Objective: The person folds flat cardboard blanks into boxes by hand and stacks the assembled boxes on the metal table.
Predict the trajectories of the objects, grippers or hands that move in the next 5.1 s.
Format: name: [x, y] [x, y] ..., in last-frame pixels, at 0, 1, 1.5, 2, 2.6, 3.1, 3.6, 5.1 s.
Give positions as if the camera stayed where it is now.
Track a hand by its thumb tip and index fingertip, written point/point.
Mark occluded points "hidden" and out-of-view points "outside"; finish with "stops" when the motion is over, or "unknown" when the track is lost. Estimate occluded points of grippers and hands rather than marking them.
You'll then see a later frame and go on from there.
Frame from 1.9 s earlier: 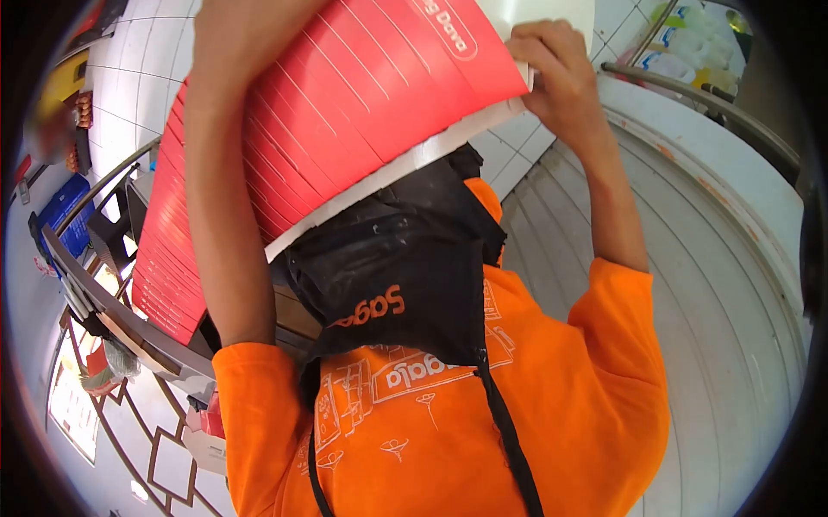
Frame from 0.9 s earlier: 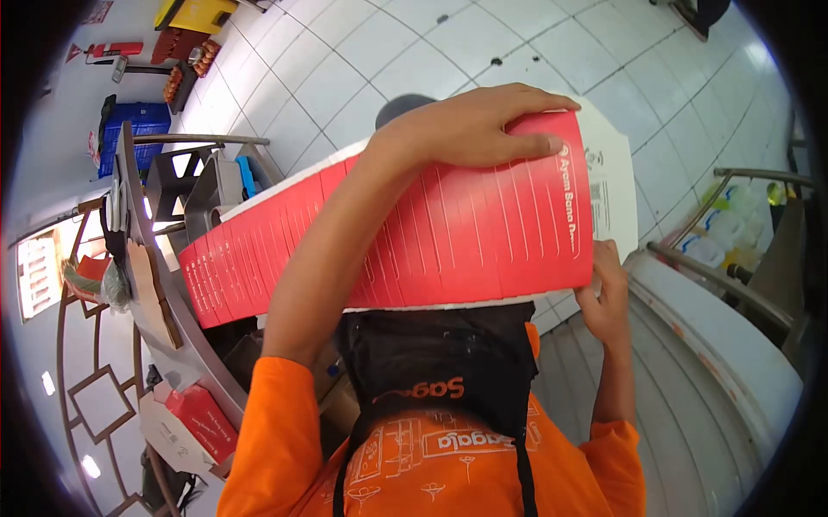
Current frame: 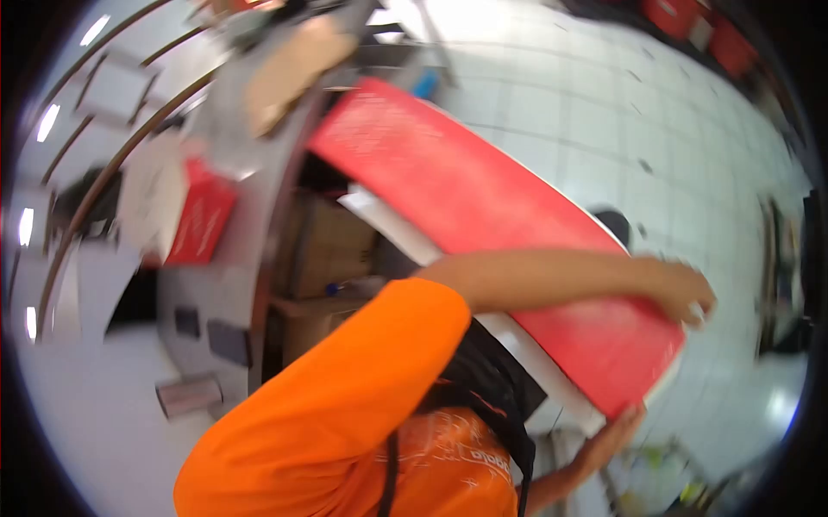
long stack of nested red boxes: [498, 226] [486, 216] [476, 210] [590, 353] [601, 353] [590, 360] [592, 366] [565, 306]
red box with white lid: [175, 207] [105, 217] [766, 337] [652, 462] [657, 443] [647, 435] [643, 420] [635, 409]
left hand: [695, 331]/[700, 322] [139, 240]/[125, 215] [677, 393]/[699, 392] [666, 397]/[678, 374] [695, 376]/[678, 365] [678, 380]/[671, 355] [678, 379]/[669, 352] [673, 361]/[657, 352]
right hand: [630, 408]/[632, 400] [702, 341]/[711, 338] [680, 381]/[703, 363] [652, 445]/[650, 427] [648, 424]/[641, 407] [637, 443]/[637, 411] [584, 434]/[586, 436] [659, 354]/[670, 340]

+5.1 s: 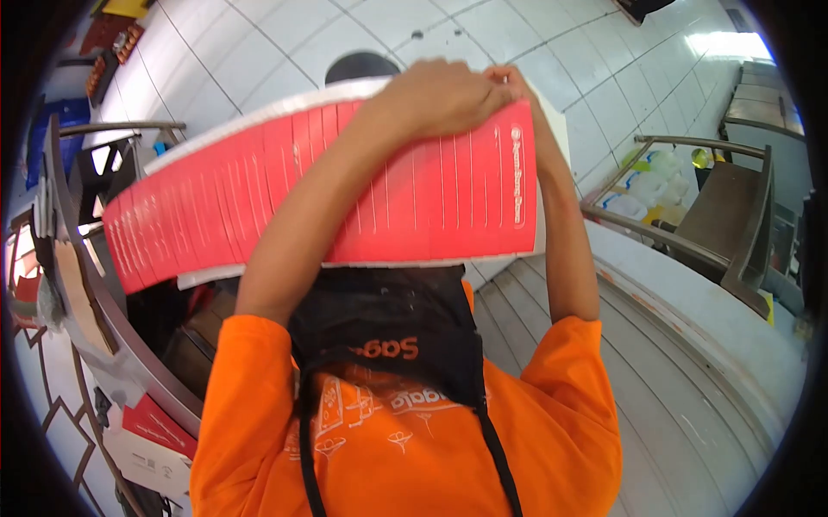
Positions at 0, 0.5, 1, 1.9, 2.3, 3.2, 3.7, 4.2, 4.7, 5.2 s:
long stack of nested red boxes: [336, 187] [312, 186] [318, 185] [278, 185] [257, 194] [359, 210] [365, 191] [355, 195] [316, 200] [381, 196]
red box with white lid: [153, 446] [153, 446] [153, 446] [153, 446] [140, 453] [609, 185] [589, 194] [574, 182] [573, 177] [551, 171]
left hand: [501, 96]/[483, 105] [509, 99]/[482, 105] [511, 127]/[502, 76] [144, 335]/[103, 338] [151, 449]/[146, 447] [549, 91]/[554, 64] [544, 102]/[528, 95] [543, 102]/[523, 96] [542, 120]/[517, 100] [538, 125]/[510, 95]
right hand: [483, 105]/[482, 82] [486, 109]/[493, 86] [533, 121]/[524, 106] [612, 131]/[569, 106] [561, 89]/[522, 82] [573, 172]/[562, 156] [558, 183]/[533, 172] [555, 185]/[523, 172] [552, 246]/[552, 205] [537, 236]/[536, 231]

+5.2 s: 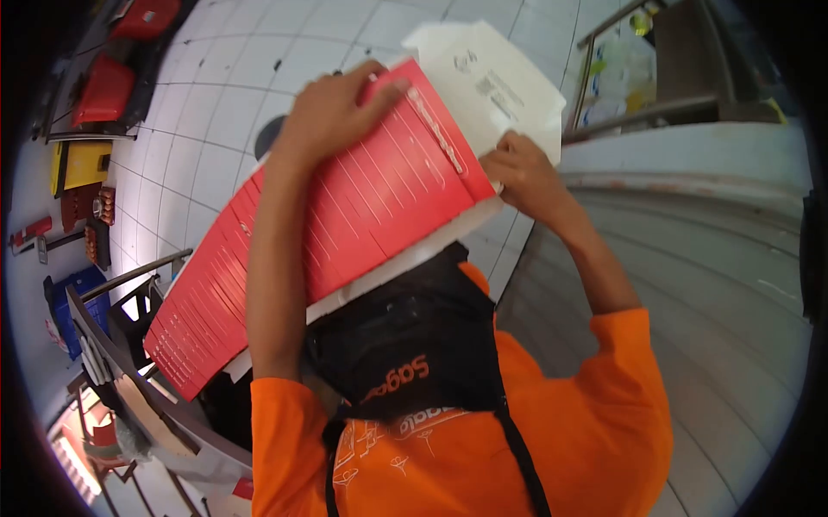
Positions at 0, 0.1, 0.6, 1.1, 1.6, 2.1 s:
long stack of nested red boxes: [317, 226] [326, 228] [355, 215] [354, 217] [360, 214] [359, 211]
red box with white lid: [453, 116] [463, 120] [485, 117] [491, 117] [490, 112] [476, 116]
left hand: [401, 88]/[378, 80] [403, 85]/[380, 79] [402, 80]/[381, 86] [411, 78]/[380, 88] [412, 78]/[387, 80] [410, 83]/[394, 68]
right hand: [495, 182]/[486, 178] [492, 184]/[485, 177] [495, 187]/[487, 176] [480, 186]/[485, 171] [482, 185]/[489, 173] [509, 172]/[504, 167]

